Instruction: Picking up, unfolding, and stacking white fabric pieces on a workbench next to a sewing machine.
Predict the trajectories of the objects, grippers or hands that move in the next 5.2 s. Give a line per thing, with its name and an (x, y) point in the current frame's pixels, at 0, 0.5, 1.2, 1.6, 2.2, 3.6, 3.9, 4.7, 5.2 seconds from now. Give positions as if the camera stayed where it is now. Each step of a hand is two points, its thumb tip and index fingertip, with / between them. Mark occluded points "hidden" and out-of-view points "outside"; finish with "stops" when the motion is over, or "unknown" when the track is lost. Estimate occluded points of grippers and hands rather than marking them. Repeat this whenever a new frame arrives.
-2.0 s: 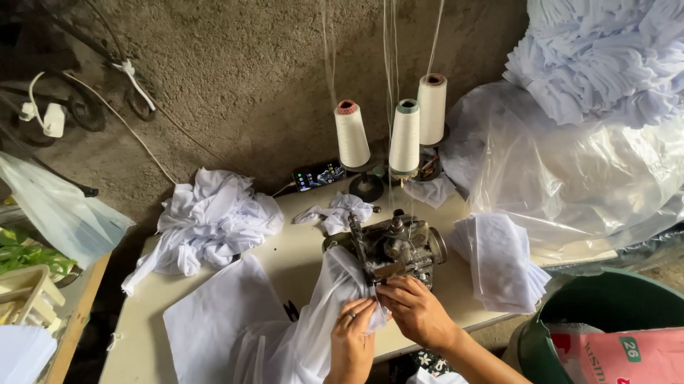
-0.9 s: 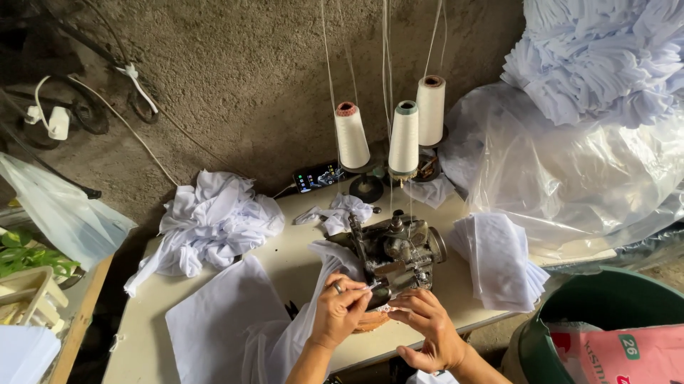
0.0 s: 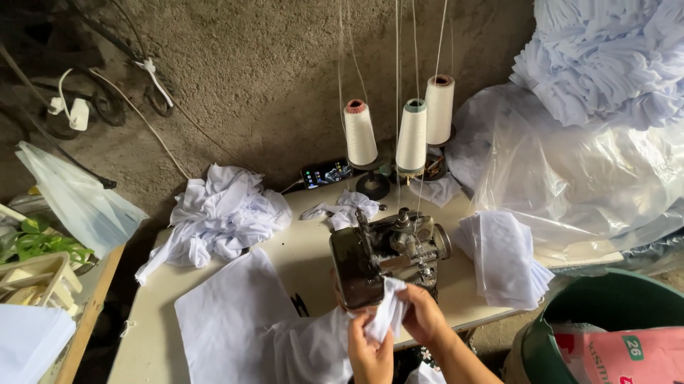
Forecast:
white fabric garment piece: (337, 336) (366, 346) outside (367, 379) (347, 366) (360, 325) (369, 332) (386, 342) (383, 333)
left hand: (386, 328)/(371, 313) (330, 308)/(333, 311) (409, 351)/(447, 338) (393, 320)/(383, 314) (343, 308)/(342, 304) (359, 268)/(357, 263) (371, 281)/(365, 280) (373, 299)/(378, 277) (380, 293)/(379, 282)
right hand: (398, 296)/(391, 297) (404, 331)/(392, 306) (401, 320)/(405, 321) (395, 312)/(382, 319) (373, 354)/(385, 344) (382, 380)/(383, 364) unknown

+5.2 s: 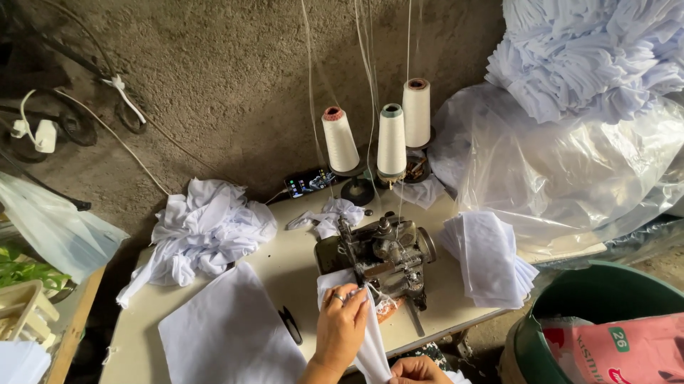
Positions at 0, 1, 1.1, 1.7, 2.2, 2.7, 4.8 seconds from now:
white fabric garment piece: (371, 341) (369, 342) (368, 345) (356, 316) (356, 325) (363, 332) (370, 336)
left hand: (366, 300)/(365, 289) (373, 305)/(348, 278) (374, 303)/(343, 267) (375, 364)/(359, 367) outside/(402, 383) outside (373, 307)/(366, 290)

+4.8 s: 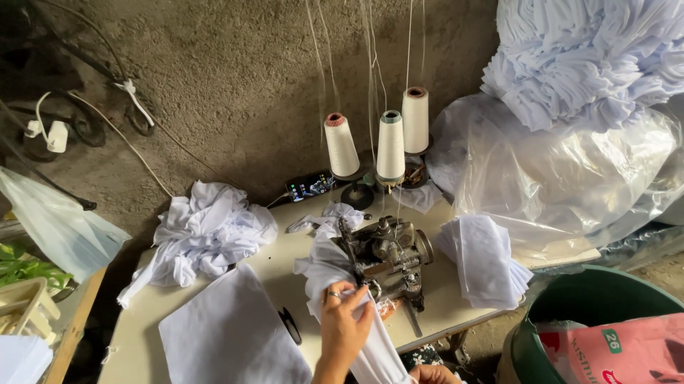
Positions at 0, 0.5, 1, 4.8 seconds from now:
white fabric garment piece: (369, 331) (351, 319) (348, 303) (135, 323)
left hand: (371, 303)/(365, 286) (372, 309)/(368, 290) (348, 277)/(339, 264) (56, 354)/(48, 349)

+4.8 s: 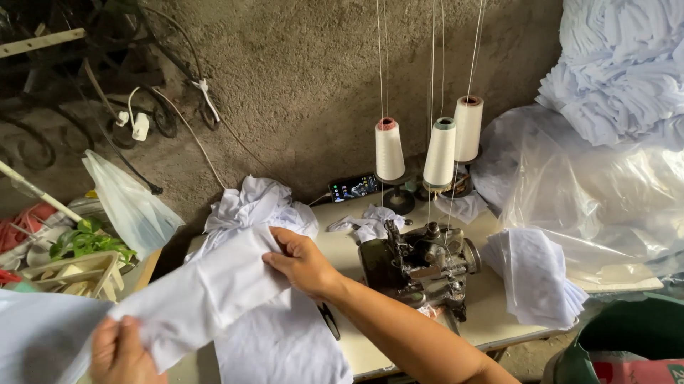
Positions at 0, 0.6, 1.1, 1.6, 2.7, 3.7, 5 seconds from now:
white fabric garment piece: (198, 299) (276, 337) stops
white fabric garment piece: hidden hidden hidden hidden (463, 346) (430, 368) (416, 383)
right hand: (263, 255)/(253, 241) (347, 331)/(339, 319) (415, 361)/(402, 359) (420, 310)/(421, 311) (554, 338)/(543, 312) (425, 316)/(421, 322) (427, 356)/(434, 359)

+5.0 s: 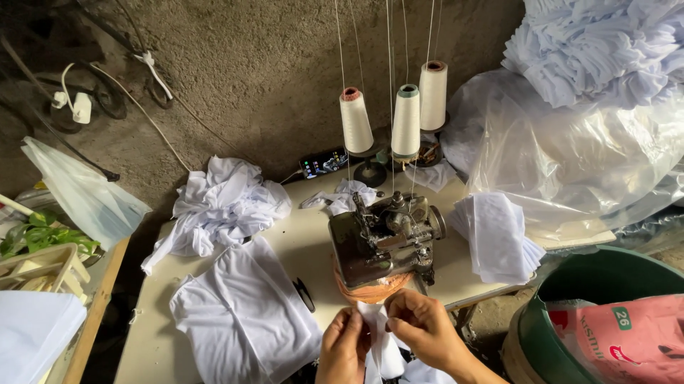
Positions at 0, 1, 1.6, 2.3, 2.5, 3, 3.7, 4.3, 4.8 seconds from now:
white fabric garment piece: (379, 347) (302, 313) (303, 298) (318, 290) (322, 285) (279, 361) stops
small white fabric strip: hidden hidden hidden hidden (494, 228) (493, 232) (569, 242) (394, 318) (372, 320)
left hand: (358, 312)/(365, 315) (237, 251)/(232, 245) (368, 269)/(368, 267) (395, 290)/(377, 260) (392, 292)/(375, 262) (482, 256)/(478, 248) (507, 270)/(493, 247) (392, 278)/(394, 285) (348, 270)/(343, 270)
right hand: (387, 322)/(392, 324) (382, 326)/(379, 331) (372, 330)/(367, 331) (441, 296)/(435, 288) (477, 270)/(481, 265) (494, 259)/(496, 260) (576, 238)/(584, 229) (404, 322)/(399, 317) (399, 358)/(382, 347)

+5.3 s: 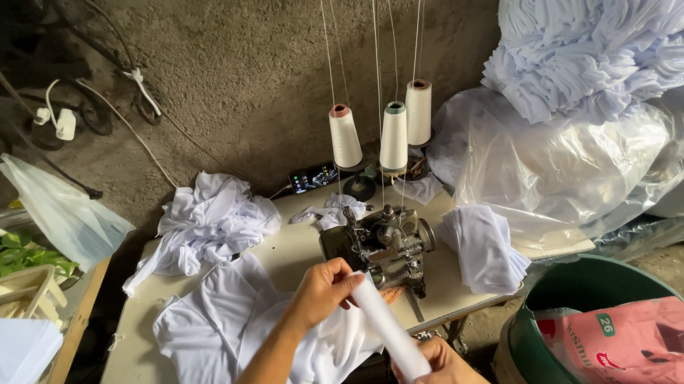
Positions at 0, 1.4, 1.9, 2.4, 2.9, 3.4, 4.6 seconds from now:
white fabric garment piece: (321, 347) (307, 331) (304, 326) (307, 315) (307, 320) (305, 322) (319, 298)
small white fabric strip: (390, 329) (381, 330) (386, 342) (374, 319) (374, 322) (378, 324) (360, 285)
left hand: (361, 278)/(353, 287) (360, 276)/(352, 270) (388, 300)/(369, 273) (351, 312)/(354, 295) (364, 301)/(368, 313) (370, 304)/(376, 308) (370, 309)/(374, 284)
right hand: (409, 383)/(408, 383) (398, 375)/outside (395, 377)/(387, 359) (392, 369)/(387, 341) (387, 368)/(399, 359) (387, 373)/(390, 367) (389, 301)/(375, 291)

